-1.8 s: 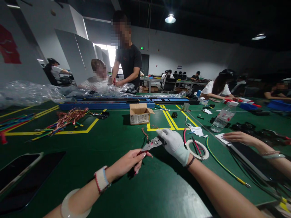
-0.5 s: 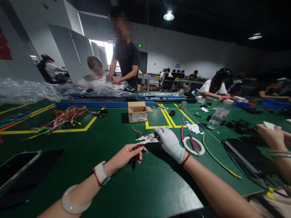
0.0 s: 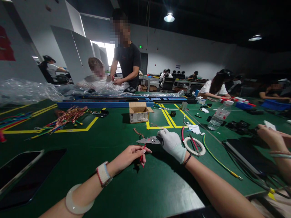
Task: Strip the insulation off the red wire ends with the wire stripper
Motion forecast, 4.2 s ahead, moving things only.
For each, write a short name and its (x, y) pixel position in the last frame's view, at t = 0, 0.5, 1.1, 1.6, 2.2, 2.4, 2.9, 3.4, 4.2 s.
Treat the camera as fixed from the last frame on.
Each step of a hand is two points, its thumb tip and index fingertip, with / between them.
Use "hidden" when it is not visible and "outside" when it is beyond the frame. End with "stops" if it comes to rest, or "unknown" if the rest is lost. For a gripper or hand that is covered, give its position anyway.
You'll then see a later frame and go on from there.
metal wire stripper with grey handles: (154, 140) (153, 139) (149, 137) (148, 139) (149, 139) (149, 138) (150, 135) (150, 138) (152, 138)
red wire with exposed copper strands: (144, 140) (143, 138) (134, 136) (129, 139) (129, 145) (128, 145) (134, 133) (135, 136) (139, 136)
left hand: (147, 150)/(151, 152) (147, 150)/(150, 150) (146, 149)/(147, 148) (147, 148)/(148, 151) (147, 148)/(150, 149) (147, 147)/(150, 148) (145, 145)/(149, 146) stops
right hand: (163, 138)/(159, 135) (162, 137)/(156, 129) (160, 140)/(154, 126) (157, 141)/(152, 130) (159, 140)/(155, 133) (158, 140)/(154, 133) (159, 140)/(153, 126) (160, 141)/(153, 128) (160, 139)/(157, 134)

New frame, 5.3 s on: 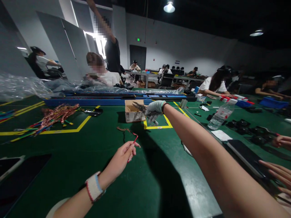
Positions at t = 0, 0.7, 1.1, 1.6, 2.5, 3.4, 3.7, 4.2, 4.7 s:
metal wire stripper with grey handles: (143, 109) (145, 110) (157, 125) (154, 135) (159, 132) (161, 145) (160, 149) (160, 146) (160, 156)
red wire with exposed copper strands: (137, 136) (134, 134) (132, 136) (122, 123) (148, 130) (150, 137) (151, 141) (147, 137) (145, 133)
left hand: (136, 144)/(139, 146) (133, 141)/(134, 135) (133, 140)/(135, 140) (121, 131)/(125, 133) (146, 136)/(149, 138) (144, 145)/(151, 143) (140, 146)/(147, 147) (141, 144)/(141, 149) (141, 142)/(141, 146)
right hand: (142, 111)/(143, 114) (142, 118)/(141, 120) (156, 135)/(155, 134) (155, 146)/(149, 137) (161, 133)/(161, 123) (164, 154)/(168, 166) (163, 155)/(171, 170) (160, 156)/(161, 163) (169, 163)/(165, 177)

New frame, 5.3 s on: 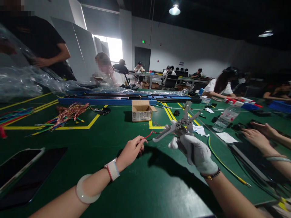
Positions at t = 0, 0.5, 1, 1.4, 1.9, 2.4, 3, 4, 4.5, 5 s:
metal wire stripper with grey handles: (183, 125) (180, 123) (175, 129) (165, 137) (163, 138) stops
red wire with exposed copper strands: (152, 132) (153, 134) (154, 138) (156, 141) (155, 143) (155, 143) (155, 143) (154, 144) stops
left hand: (146, 140)/(148, 144) (147, 142)/(148, 145) (145, 143)/(148, 143) (145, 144)/(149, 144) (145, 145)/(149, 146) (146, 144)/(150, 146) (147, 145)/(150, 147) (147, 147)/(150, 148) (149, 148)/(149, 153) (151, 149)/(153, 155)
right hand: (186, 136)/(177, 143) (182, 125)/(171, 124) (178, 132)/(173, 120) (175, 136)/(166, 123) (174, 137)/(164, 124) (173, 138)/(163, 123) (170, 139)/(163, 128) (170, 137)/(166, 133) (170, 136)/(165, 131) (173, 136)/(163, 126)

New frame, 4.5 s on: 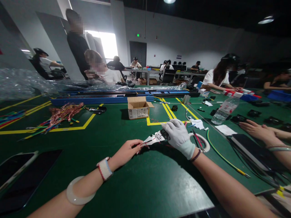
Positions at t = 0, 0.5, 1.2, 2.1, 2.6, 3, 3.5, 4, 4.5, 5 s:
left hand: (146, 145)/(146, 150) (147, 146)/(150, 152) (151, 152)/(151, 153) (151, 153)/(152, 154) (150, 150)/(152, 152) (149, 149)/(152, 153) (150, 150)/(151, 155) (148, 149)/(151, 152) stops
right hand: (168, 132)/(162, 127) (170, 131)/(160, 122) (168, 136)/(156, 121) (166, 136)/(157, 129) (165, 135)/(155, 122) (164, 135)/(155, 124) (162, 133)/(157, 127) (165, 133)/(161, 131) (167, 134)/(157, 123) (167, 132)/(159, 126)

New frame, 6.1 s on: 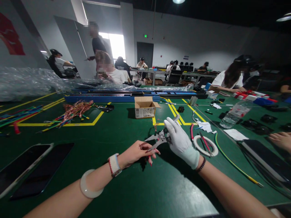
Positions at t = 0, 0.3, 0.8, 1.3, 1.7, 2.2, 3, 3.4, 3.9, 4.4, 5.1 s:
metal wire stripper with grey handles: (161, 137) (161, 138) (163, 138) (159, 128) (156, 130) (156, 134) (161, 135) (160, 137) (161, 139) stops
red wire with exposed copper strands: (156, 140) (156, 145) (156, 142) (150, 130) (150, 135) (151, 139) (153, 138) (156, 141) (154, 142) (156, 144) (156, 145)
left hand: (158, 152)/(158, 154) (158, 154)/(157, 157) (157, 152)/(156, 154) (151, 139)/(152, 139) (153, 143)/(154, 143) (156, 148)/(153, 149) (155, 147)/(155, 151) stops
right hand: (172, 136)/(164, 121) (172, 134)/(166, 126) (171, 139)/(166, 135) (165, 133)/(160, 131) (166, 132)/(158, 120) (167, 132)/(161, 124) (168, 129)/(161, 123) (168, 131)/(160, 123) (167, 131)/(163, 127) (166, 132)/(160, 126) (166, 133)/(162, 129)

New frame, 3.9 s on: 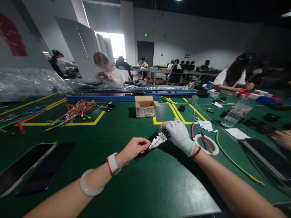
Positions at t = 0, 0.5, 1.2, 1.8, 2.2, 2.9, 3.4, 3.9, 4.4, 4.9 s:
left hand: (153, 145)/(153, 148) (154, 146)/(154, 149) (154, 145)/(154, 148) (158, 150)/(158, 156) (158, 150)/(158, 153) (158, 153)/(156, 154) (159, 151)/(155, 152) (158, 150)/(154, 151) (158, 150)/(154, 150) (157, 147)/(158, 150)
right hand: (167, 130)/(163, 126) (167, 131)/(160, 125) (167, 132)/(162, 128) (168, 130)/(161, 121) (169, 133)/(164, 117) (168, 134)/(163, 128) (167, 134)/(160, 124) (167, 133)/(164, 129) (167, 132)/(164, 128) (164, 136)/(163, 127)

